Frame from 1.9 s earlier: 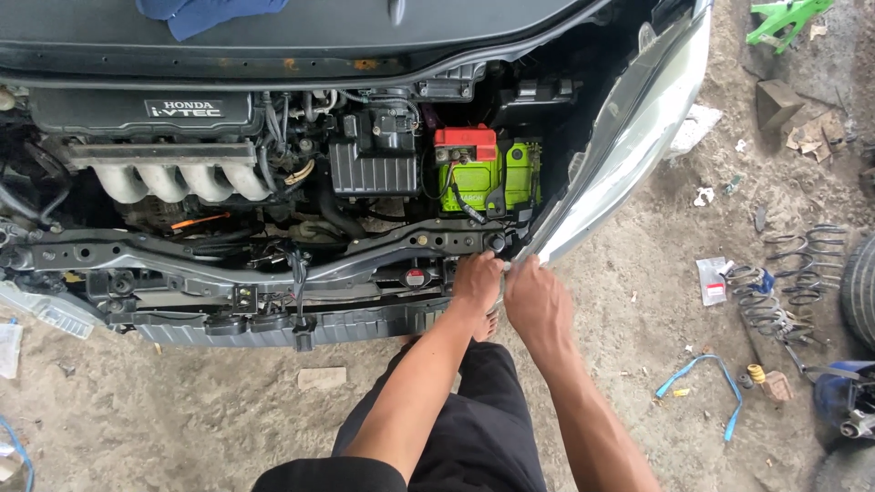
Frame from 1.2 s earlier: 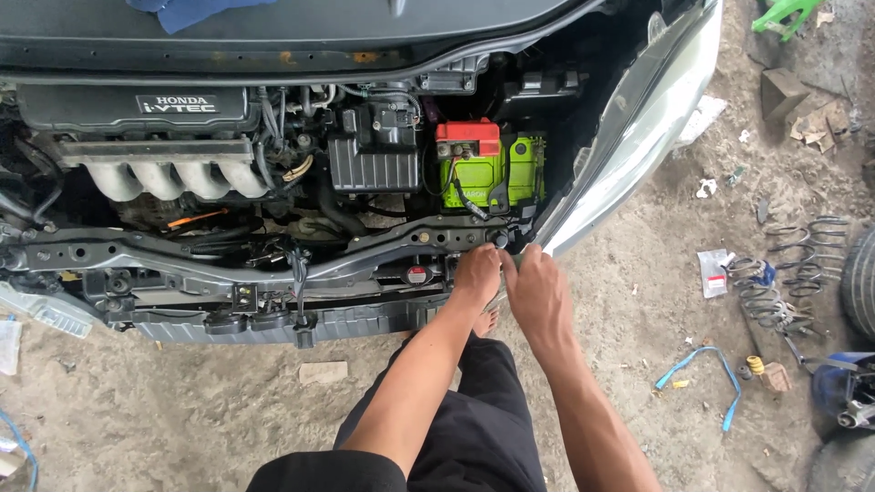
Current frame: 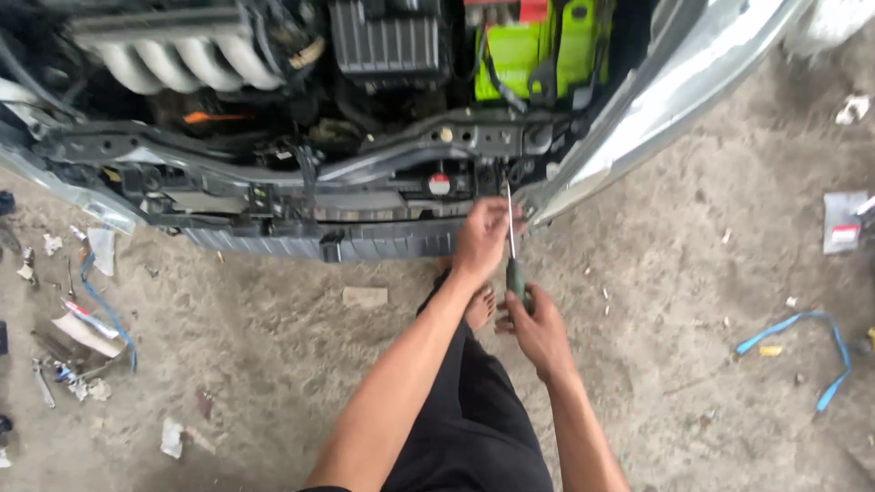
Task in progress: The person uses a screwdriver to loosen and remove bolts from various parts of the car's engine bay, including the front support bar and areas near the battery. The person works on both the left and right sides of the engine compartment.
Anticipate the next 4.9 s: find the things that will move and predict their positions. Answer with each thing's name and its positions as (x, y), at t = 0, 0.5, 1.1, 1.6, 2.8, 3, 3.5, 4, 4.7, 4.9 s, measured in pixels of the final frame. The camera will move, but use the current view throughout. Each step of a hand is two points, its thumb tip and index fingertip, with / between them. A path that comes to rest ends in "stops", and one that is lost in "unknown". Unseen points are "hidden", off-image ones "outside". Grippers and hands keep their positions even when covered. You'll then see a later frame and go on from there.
green-handled screwdriver: (513, 254) (505, 227) (504, 226) (503, 224) (502, 226) (502, 226) (502, 226) (503, 227) (507, 227) (492, 231)
left hand: (509, 217)/(510, 203) (504, 180)/(502, 174) (507, 178)/(504, 170) (509, 176)/(504, 170) (510, 177)/(501, 170) (510, 175)/(501, 170) (510, 176)/(500, 170) (510, 177)/(501, 171) (510, 181)/(503, 171) (498, 190)/(491, 181)
right hand: (507, 290)/(511, 288) (504, 259)/(501, 258) (503, 257)/(500, 253) (502, 258)/(507, 253) (499, 257)/(502, 255) (513, 253)/(494, 252) (500, 257)/(502, 256) (519, 257)/(494, 254) (527, 255)/(502, 252) (499, 261)/(482, 261)

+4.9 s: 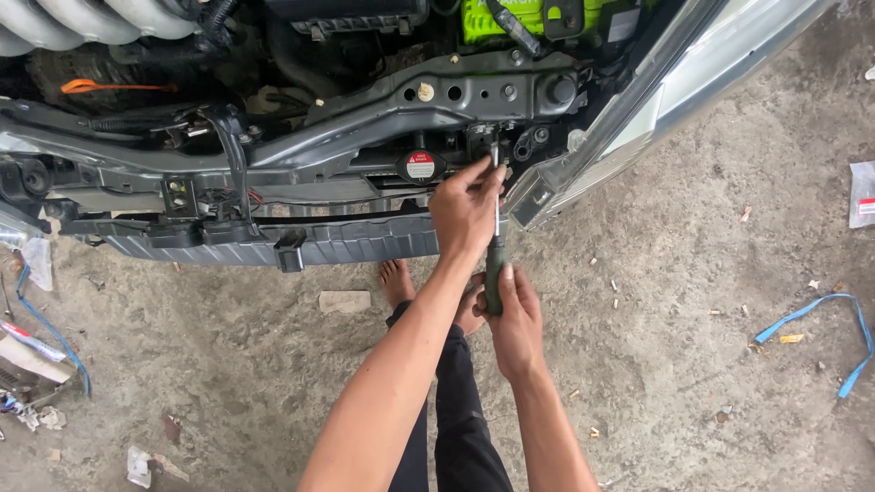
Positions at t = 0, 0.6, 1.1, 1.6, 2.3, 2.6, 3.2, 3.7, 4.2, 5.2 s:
right hand: (509, 270)/(484, 270) (487, 270)/(492, 269) (499, 265)/(476, 267) (504, 262)/(485, 261) (497, 260)/(491, 257) (511, 260)/(480, 256) (507, 262)/(494, 264) (505, 267)/(483, 265) (504, 269)/(485, 269) (497, 267)/(468, 268)

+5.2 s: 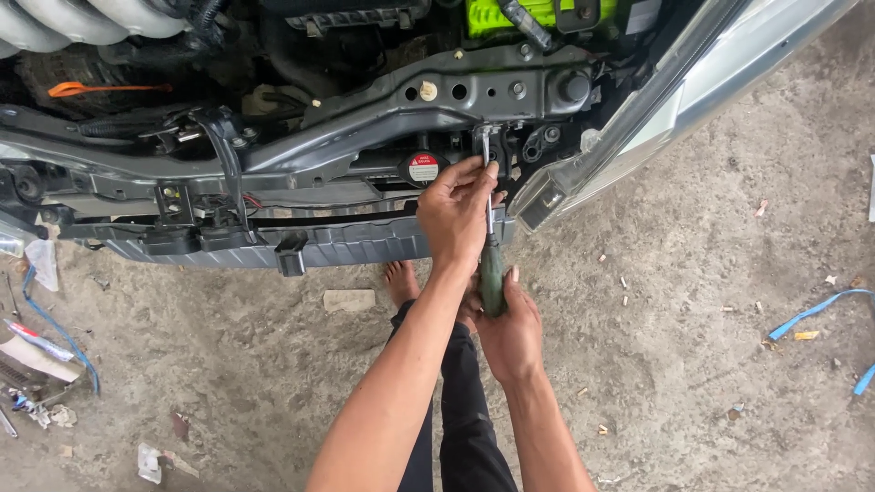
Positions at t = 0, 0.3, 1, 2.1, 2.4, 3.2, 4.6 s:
right hand: (506, 274)/(476, 275) (509, 269)/(472, 276) (501, 272)/(490, 274) (508, 272)/(489, 271) (500, 274)/(491, 267) (520, 268)/(497, 271) (492, 277)/(501, 291)

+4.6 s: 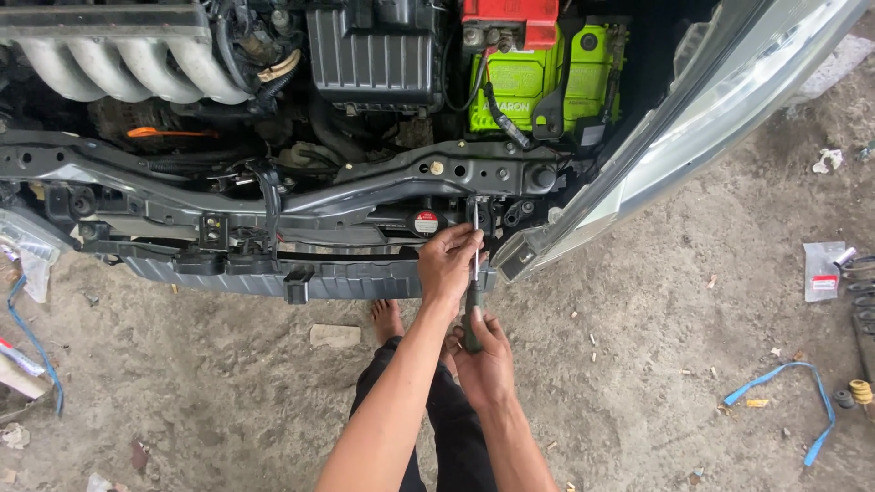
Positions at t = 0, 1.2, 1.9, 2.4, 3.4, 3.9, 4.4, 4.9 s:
green-handled screwdriver: (476, 277) (370, 398) (167, 284) (146, 267) (144, 212) (149, 213) (166, 215) (135, 211)
left hand: (482, 236)/(477, 227) (333, 361)/(333, 345) (173, 277)/(171, 236) (160, 268)/(169, 226) (189, 230)/(197, 215) (203, 229)/(213, 221) (212, 230)/(227, 220) (203, 226)/(211, 226)
right hand: (476, 313)/(482, 325) (376, 445)/(390, 407) (130, 319)/(147, 283) (92, 291)/(118, 265) (32, 208)/(79, 209) (31, 219)/(75, 192) (18, 216)/(79, 206) outside/(51, 200)

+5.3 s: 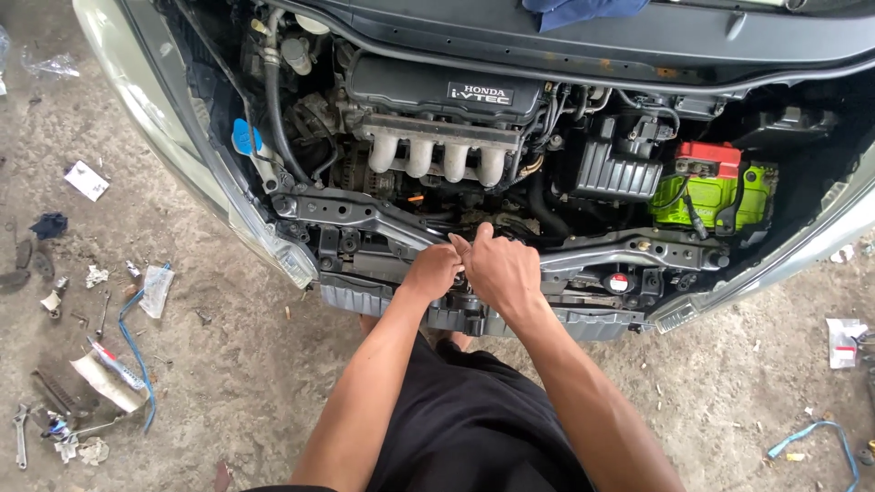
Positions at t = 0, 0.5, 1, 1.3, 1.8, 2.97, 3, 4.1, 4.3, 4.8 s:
right hand: (456, 240)/(486, 249) (461, 262)/(482, 263) (461, 268)/(466, 252) (459, 268)/(460, 250) (460, 267)/(469, 258) (463, 273)/(465, 246) (465, 276)/(461, 246) (464, 255)/(496, 262) (475, 261)/(479, 247) (463, 254)/(496, 266)

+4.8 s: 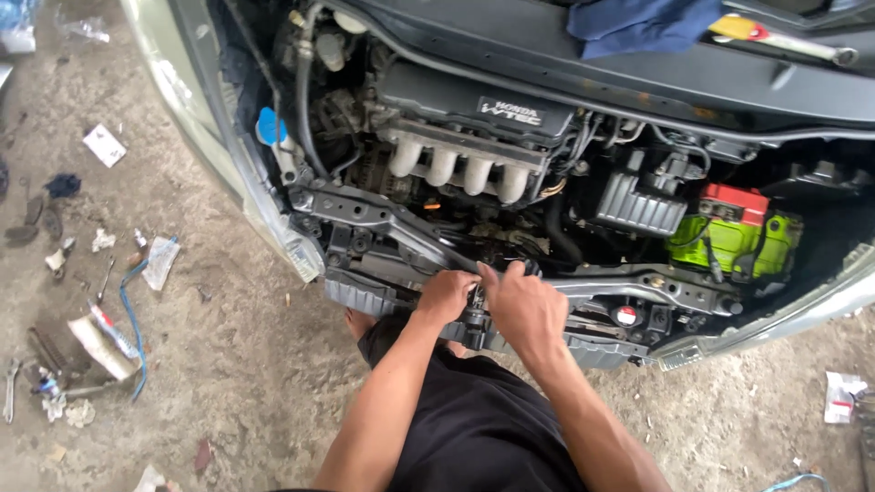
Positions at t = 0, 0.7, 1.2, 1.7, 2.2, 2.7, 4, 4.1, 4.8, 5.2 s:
green-handled screwdriver: (483, 282) (382, 257) (303, 214) (306, 206) (292, 184) (287, 182) hidden hidden hidden hidden
left hand: (470, 287)/(480, 282) (377, 263)/(383, 257) (303, 220)/(308, 197) (305, 215)/(312, 197) (317, 199)/(327, 195) (313, 196)/(324, 196) (313, 200)/(320, 200) (313, 198)/(321, 200) (308, 199)/(322, 194) (304, 198)/(318, 193)
right hand: (477, 274)/(509, 289) (356, 257)/(380, 247) (273, 218)/(295, 202) (264, 200)/(297, 200) (247, 152)/(275, 153) (238, 141)/(275, 159) (241, 155)/(284, 151) (245, 160)/(274, 157) (235, 156)/(281, 160) (235, 148)/(280, 169)

